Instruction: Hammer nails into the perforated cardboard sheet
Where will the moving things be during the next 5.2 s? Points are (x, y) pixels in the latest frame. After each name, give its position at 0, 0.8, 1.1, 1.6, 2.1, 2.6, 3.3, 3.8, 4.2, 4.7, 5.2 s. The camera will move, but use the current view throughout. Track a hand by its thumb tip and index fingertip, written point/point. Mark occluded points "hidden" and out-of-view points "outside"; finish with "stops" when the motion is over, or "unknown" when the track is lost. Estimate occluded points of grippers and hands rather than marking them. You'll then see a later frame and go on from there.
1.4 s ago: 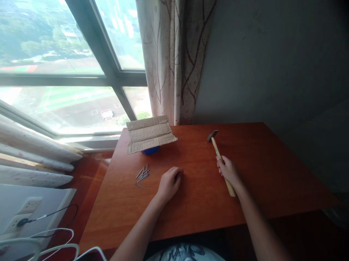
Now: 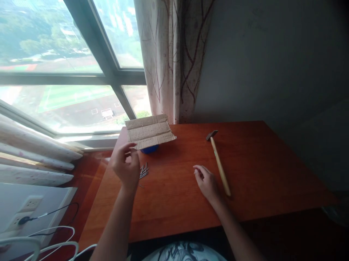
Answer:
perforated cardboard sheet: (150, 132) (165, 139) (179, 154) (180, 153) stops
blue plastic container: (150, 149) (164, 158) hidden hidden hidden hidden hidden hidden hidden hidden hidden
left hand: (136, 150)/(135, 144) (153, 149)/(153, 144) (167, 162)/(166, 156) (167, 161)/(166, 155) (166, 161)/(166, 155) (167, 162)/(166, 156) (174, 178)/(179, 171) (173, 179)/(179, 171) (172, 180)/(179, 173) stops
right hand: (198, 170)/(193, 167) (203, 169)/(199, 165) (212, 163)/(209, 158) (206, 164)/(206, 156) (206, 166)/(205, 159) (183, 167)/(183, 156) (182, 166)/(182, 155) (182, 167)/(182, 156) (181, 172)/(182, 157) (184, 171)/(183, 159) (189, 168)/(183, 160)

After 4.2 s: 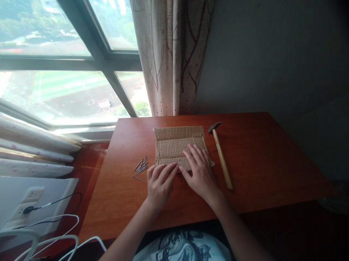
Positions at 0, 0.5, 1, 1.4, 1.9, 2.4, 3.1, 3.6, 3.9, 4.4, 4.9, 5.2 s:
steel nail: (138, 178) (138, 178) (138, 178) (138, 178) hidden hidden (139, 179) (138, 181) (145, 176) hidden hidden hidden
left hand: (173, 175)/(180, 168) (173, 175)/(180, 168) (173, 174)/(180, 168) (173, 173)/(180, 168) (163, 179)/(168, 172) (139, 167)/(138, 169) (135, 177)/(132, 181) (136, 183)/(134, 186) (143, 178)/(142, 180) (142, 166)/(138, 168) (142, 164)/(140, 168) (139, 166)/(137, 170)
right hand: (182, 166)/(182, 151) (184, 166)/(183, 153) (191, 162)/(184, 154) (189, 163)/(184, 153) (187, 166)/(185, 154) stops

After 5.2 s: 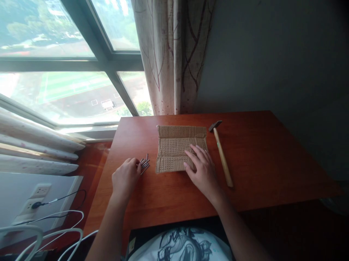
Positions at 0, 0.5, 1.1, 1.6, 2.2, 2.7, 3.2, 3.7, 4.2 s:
perforated cardboard sheet: (182, 147) (182, 147) (182, 147) (182, 147) (182, 147) (182, 141) stops
left hand: (140, 163)/(139, 167) (147, 157)/(145, 159) (141, 162)/(139, 166) (133, 161)/(131, 160) (146, 170)/(145, 163) (144, 166)/(146, 161) (150, 158)/(149, 151) stops

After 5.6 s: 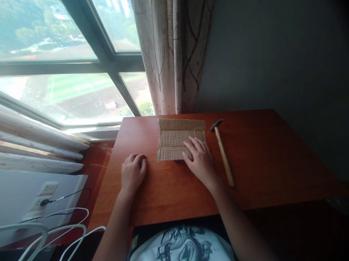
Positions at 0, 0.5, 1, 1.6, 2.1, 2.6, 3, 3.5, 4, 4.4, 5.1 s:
steel nail: hidden hidden hidden hidden (148, 165) (146, 167) (179, 154) (185, 151) (186, 152) stops
left hand: (145, 159)/(145, 156) (143, 167)/(144, 163) (146, 164)/(145, 161) (144, 166)/(144, 167) (147, 165)/(145, 168) (148, 167)/(148, 167) (178, 158)/(178, 156) (183, 155)/(186, 153) stops

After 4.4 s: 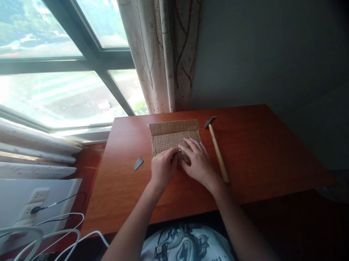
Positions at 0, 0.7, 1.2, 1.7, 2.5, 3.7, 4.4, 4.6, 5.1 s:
wooden-handled hammer: (217, 146) (217, 146) (219, 146) (216, 154) (212, 161) (214, 163) (212, 164) stops
left hand: (176, 154)/(179, 152) (177, 154)/(179, 154) (177, 154)/(180, 155) (177, 154)/(180, 154) (177, 155)/(179, 156) (178, 161)/(179, 155) stops
right hand: (183, 159)/(178, 146) (214, 140)/(216, 133) (214, 139)/(213, 143) (214, 156)/(218, 164) (208, 164)/(209, 167) (208, 166)/(208, 167) (207, 166)/(207, 167) (205, 166)/(206, 169) (204, 166)/(205, 170)

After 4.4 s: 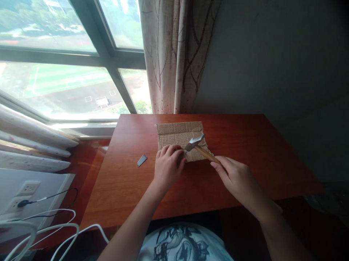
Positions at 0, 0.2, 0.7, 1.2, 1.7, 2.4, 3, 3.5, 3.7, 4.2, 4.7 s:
wooden-handled hammer: (217, 162) (214, 164) (214, 164) (227, 155) (252, 153) (252, 154) (251, 154) (248, 154) stops
left hand: (184, 158)/(184, 153) (184, 158)/(185, 153) (183, 158)/(185, 153) (183, 158)/(184, 154) (183, 158)/(184, 153) (182, 158)/(184, 152) (145, 157)/(144, 155) (145, 161)/(143, 162) (146, 161)/(143, 163) (146, 162)/(143, 165) (155, 157)/(154, 154)
right hand: (213, 164)/(212, 166) (210, 165)/(210, 168) (209, 165)/(209, 168) (222, 159)/(221, 161) (240, 144)/(238, 159) (241, 148)/(238, 161) (237, 146)/(238, 163) (234, 146)/(235, 163) (232, 147)/(233, 165) stops

